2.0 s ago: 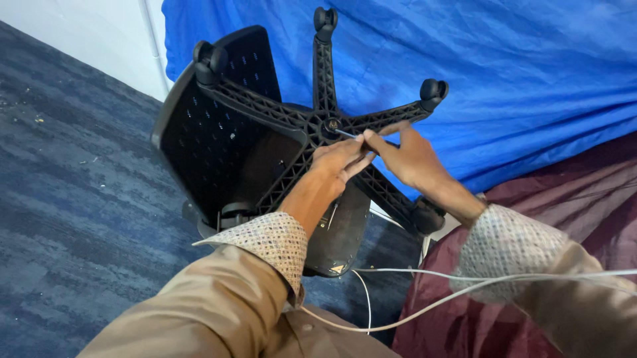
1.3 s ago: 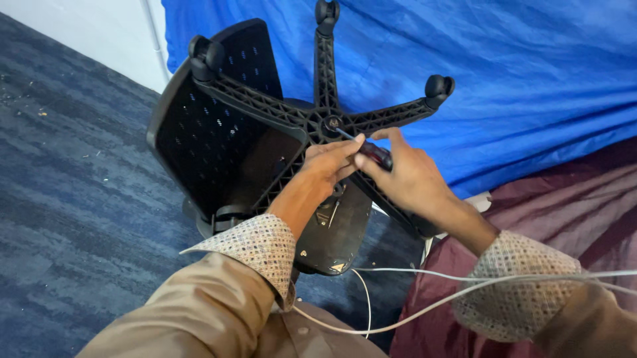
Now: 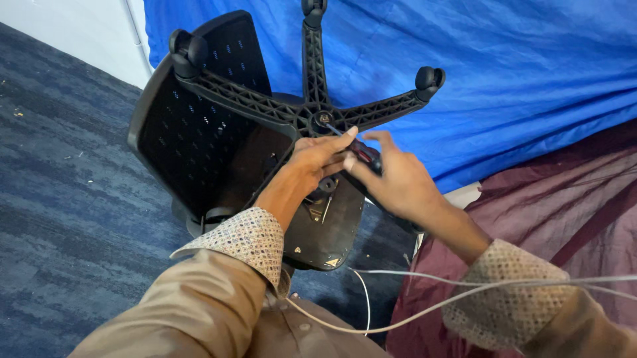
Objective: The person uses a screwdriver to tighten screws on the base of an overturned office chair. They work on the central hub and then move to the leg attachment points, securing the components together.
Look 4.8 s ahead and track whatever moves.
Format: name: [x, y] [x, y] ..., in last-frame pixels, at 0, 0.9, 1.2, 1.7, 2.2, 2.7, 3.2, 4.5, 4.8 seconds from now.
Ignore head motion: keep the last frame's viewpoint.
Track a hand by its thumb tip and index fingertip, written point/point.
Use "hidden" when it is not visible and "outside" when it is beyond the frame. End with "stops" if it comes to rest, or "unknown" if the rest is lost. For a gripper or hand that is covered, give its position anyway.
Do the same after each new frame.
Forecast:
screwdriver with dark red and black handle: [356, 148] [359, 140] [358, 141] [359, 133] [357, 136] [355, 134] [359, 133] [360, 129] [354, 133]
left hand: [352, 133]/[351, 143] [352, 132]/[357, 136] [350, 131]/[347, 137] [348, 130]/[356, 129] [347, 126]/[354, 133] [345, 128]/[348, 132] [349, 134]/[354, 130] [348, 126]/[356, 126] [349, 122]/[347, 131]
right hand: [352, 159]/[370, 146] [364, 145]/[363, 145] [353, 151]/[364, 135] [364, 132]/[365, 143] [353, 138]/[363, 125] [353, 151]/[366, 131] [367, 132]/[365, 143] [363, 124]/[362, 138] [353, 149]/[366, 128]

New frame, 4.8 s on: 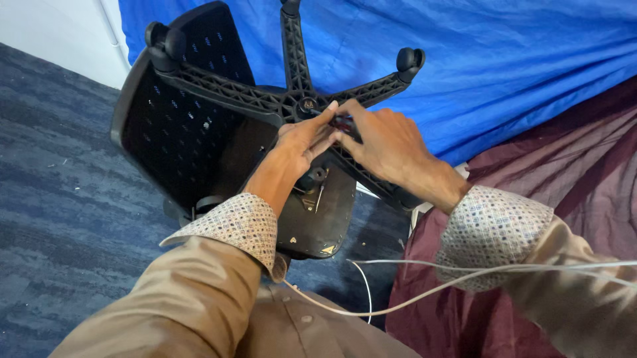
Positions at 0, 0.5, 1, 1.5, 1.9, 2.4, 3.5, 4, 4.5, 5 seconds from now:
left hand: [333, 111]/[332, 120] [334, 114]/[337, 113] [337, 113]/[341, 114] [334, 113]/[339, 115] [336, 111]/[337, 117] [333, 111]/[340, 111] [331, 106]/[333, 114] [329, 116]/[331, 122] [332, 116]/[337, 117] [332, 112]/[339, 115]
right hand: [338, 137]/[350, 116] [341, 111]/[348, 122] [354, 106]/[349, 128] [343, 116]/[350, 115] [343, 125]/[354, 113] [345, 108]/[342, 126] [340, 133]/[348, 115] [339, 139]/[351, 119] [348, 112]/[345, 134] [342, 120]/[346, 126]

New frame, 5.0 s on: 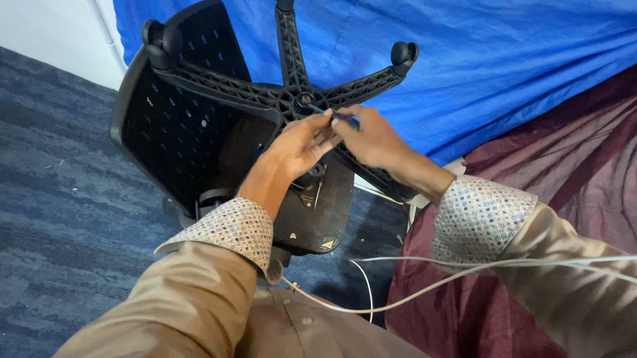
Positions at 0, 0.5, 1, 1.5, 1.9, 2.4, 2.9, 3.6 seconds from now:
right hand: [335, 120]/[340, 126] [334, 141]/[344, 122] [327, 117]/[341, 119] [337, 113]/[345, 137] [340, 133]/[349, 113] [337, 107]/[348, 101] [344, 111]/[341, 133] [346, 103]/[342, 126]

